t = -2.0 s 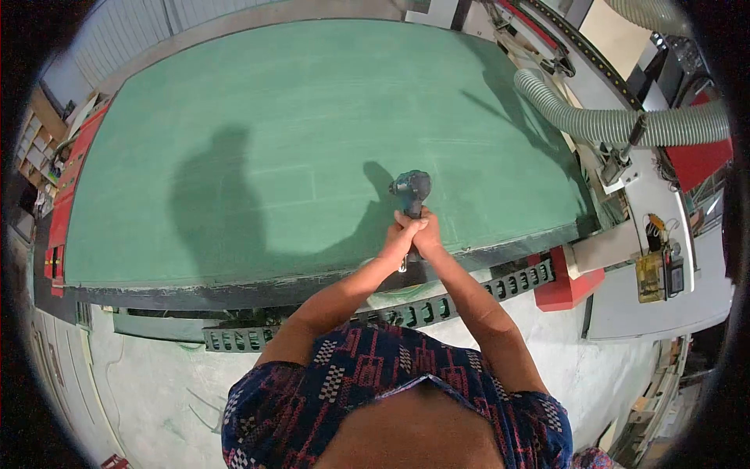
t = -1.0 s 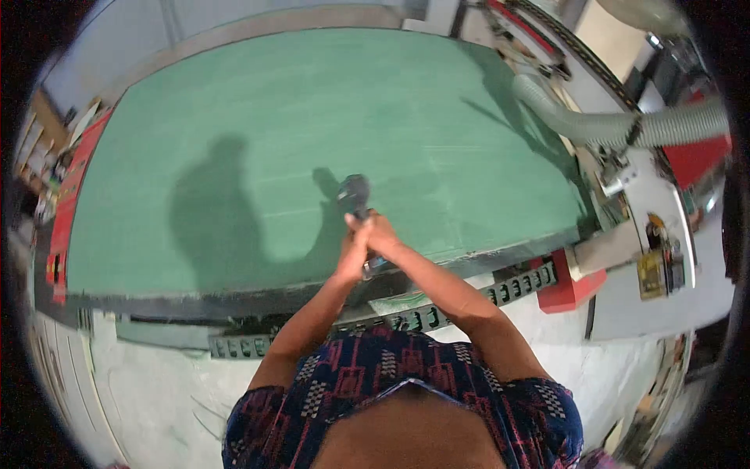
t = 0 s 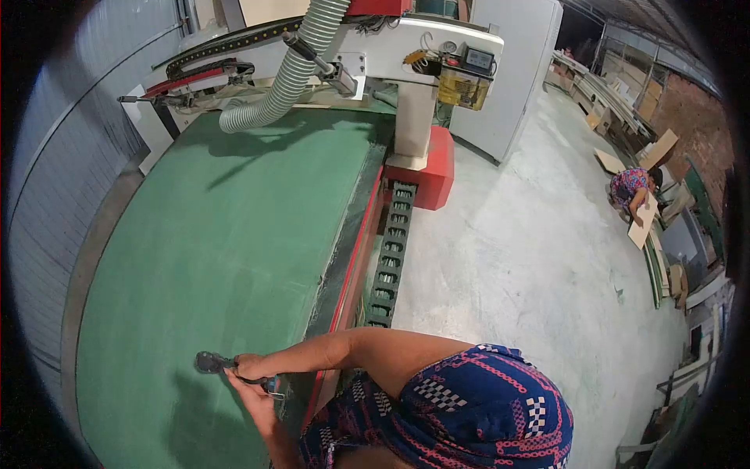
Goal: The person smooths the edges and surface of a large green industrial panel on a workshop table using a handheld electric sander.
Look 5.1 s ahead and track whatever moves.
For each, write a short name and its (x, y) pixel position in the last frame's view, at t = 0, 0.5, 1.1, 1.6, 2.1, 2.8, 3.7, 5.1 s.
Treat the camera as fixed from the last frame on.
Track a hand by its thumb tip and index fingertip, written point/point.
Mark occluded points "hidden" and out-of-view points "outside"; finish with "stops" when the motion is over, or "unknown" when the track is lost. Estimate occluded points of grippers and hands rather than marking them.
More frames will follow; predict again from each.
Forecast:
teal and black cordless drill: (218, 365) (218, 370) (219, 370) (220, 369) (221, 366) (266, 382) (271, 392) (271, 397)
left hand: (223, 372)/(242, 361) (222, 370)/(236, 360) (224, 368)/(237, 362) (228, 370)/(236, 364) (229, 367)/(237, 365) (280, 385)/(285, 382) (281, 394)/(292, 388) (280, 404)/(292, 401)
right hand: (235, 374)/(243, 367) (233, 376)/(241, 370) (233, 375)/(242, 369) (235, 374)/(242, 366) (239, 369)/(244, 364) (286, 389)/(289, 385) (288, 399)/(294, 392) (289, 403)/(293, 397)

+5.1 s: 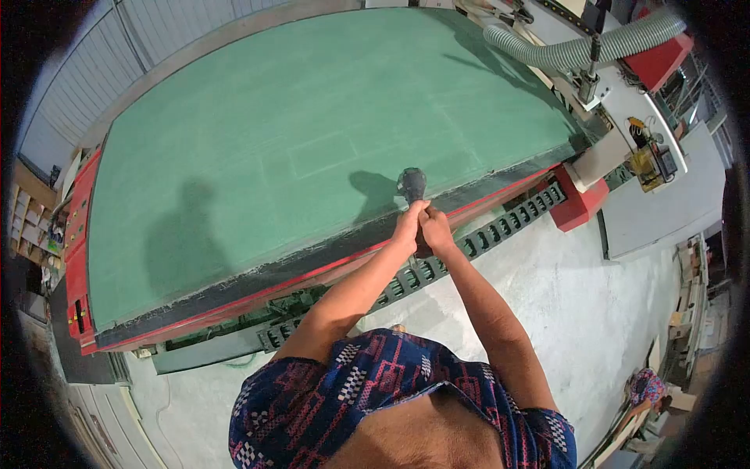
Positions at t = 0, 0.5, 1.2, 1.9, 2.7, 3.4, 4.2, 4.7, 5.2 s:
teal and black cordless drill: (414, 192) (373, 210) (356, 217) (340, 176) (332, 167) (327, 167) (272, 189) (270, 189) (279, 198)
left hand: (424, 200)/(427, 209) (383, 219)/(387, 225) (364, 224)/(370, 233) (345, 184)/(353, 194) (338, 174)/(347, 183) (334, 175)/(342, 184) (276, 195)/(284, 202) (273, 194)/(281, 204) (286, 207)/(292, 212)
right hand: (421, 209)/(419, 212) (382, 229)/(381, 230) (363, 235)/(364, 236) (348, 195)/(347, 197) (335, 183)/(337, 184) (328, 183)/(329, 185) (283, 204)/(284, 204) (281, 204)/(281, 206) (288, 215)/(288, 216)

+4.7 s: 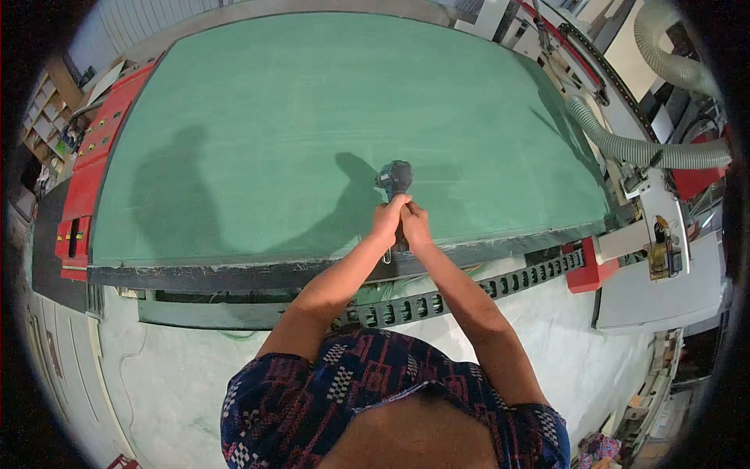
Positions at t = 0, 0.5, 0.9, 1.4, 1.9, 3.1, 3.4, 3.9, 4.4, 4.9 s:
teal and black cordless drill: (397, 186) (404, 199) (422, 239) (413, 249) (409, 245) (408, 239) (407, 238) (392, 247) (338, 254) (332, 255)
left hand: (407, 195)/(407, 206) (414, 211)/(412, 217) (433, 253)/(432, 253) (423, 261)/(424, 263) (420, 257)/(422, 261) (420, 252)/(421, 261) (417, 250)/(419, 257) (400, 263)/(399, 270) (343, 270)/(347, 276) (334, 267)/(342, 275)
right hand: (402, 205)/(396, 206) (411, 219)/(404, 219) (426, 261)/(422, 262) (418, 271)/(413, 268) (415, 266)/(412, 265) (413, 257)/(409, 260) (413, 257)/(410, 259) (395, 268)/(389, 266) (339, 278)/(338, 276) (333, 277)/(332, 275)

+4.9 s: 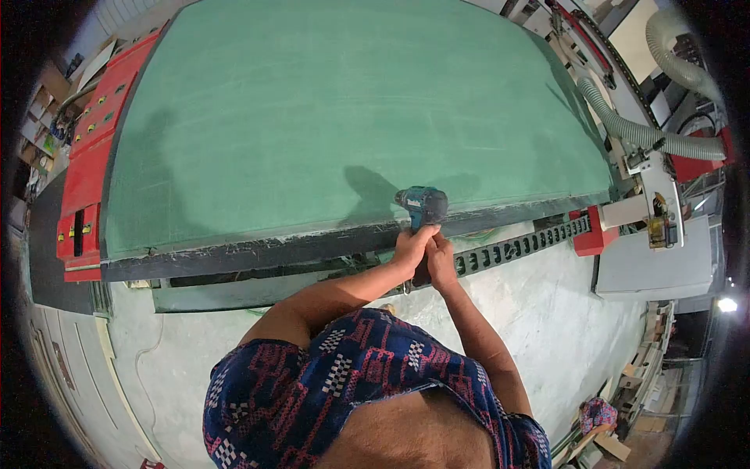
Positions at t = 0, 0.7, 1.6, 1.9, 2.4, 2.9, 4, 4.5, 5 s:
teal and black cordless drill: (424, 215) (419, 181) (406, 155) (407, 156) (407, 157) (431, 140) (476, 109) (475, 108) (459, 107)
left hand: (435, 225)/(433, 233) (429, 192)/(424, 203) (413, 164)/(408, 178) (371, 176)/(354, 151) (361, 195)/(339, 150) (364, 198)/(338, 151) stops
right hand: (427, 235)/(420, 234) (423, 203)/(416, 203) (409, 170)/(403, 175) (408, 166)/(403, 178) (409, 167)/(403, 180) (432, 149)/(428, 160) (475, 111)/(471, 121) (473, 109)/(470, 120) (461, 110)/(457, 121)

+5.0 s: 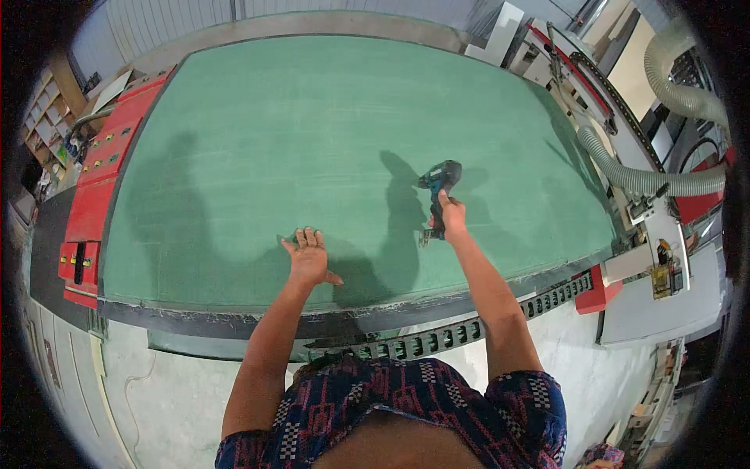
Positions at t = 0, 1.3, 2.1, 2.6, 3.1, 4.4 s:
teal and black cordless drill: (441, 188) (414, 188) (360, 185) (339, 186) (339, 186) (279, 184)
left hand: (338, 285)/(314, 233) (339, 284)/(314, 231) (343, 251)/(320, 226) (337, 210)/(343, 223) (339, 201)/(346, 218) (282, 202)/(294, 209)
right hand: (442, 191)/(438, 203) (416, 192)/(411, 203) (363, 192)/(361, 204) (343, 193)/(344, 205) (339, 192)/(344, 207) (278, 193)/(284, 205)

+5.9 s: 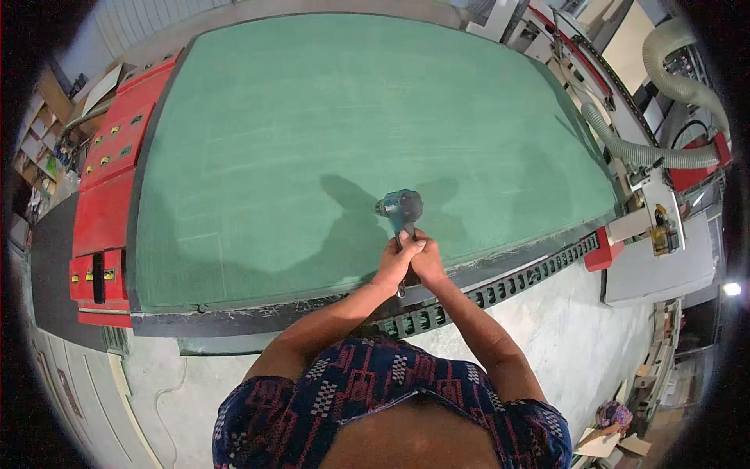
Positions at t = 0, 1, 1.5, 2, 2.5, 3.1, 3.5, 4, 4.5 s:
teal and black cordless drill: (402, 219) (409, 231) (437, 278) (433, 282) (428, 276) (428, 273) (427, 275) (410, 287) (360, 297)
left hand: (420, 241)/(415, 239) (425, 257)/(421, 257) (454, 304)/(452, 307) (446, 305)/(443, 304) (441, 292)/(441, 294) (442, 290)/(442, 292) (440, 295)/(440, 297) (417, 308)/(421, 309) (372, 319)/(378, 319)
right hand: (403, 235)/(403, 238) (400, 253)/(405, 252) (428, 300)/(434, 292) (421, 301)/(426, 298) (424, 298)/(432, 291) (426, 295)/(432, 283) (422, 296)/(429, 287) (404, 309)/(412, 303) (357, 320)/(366, 314)

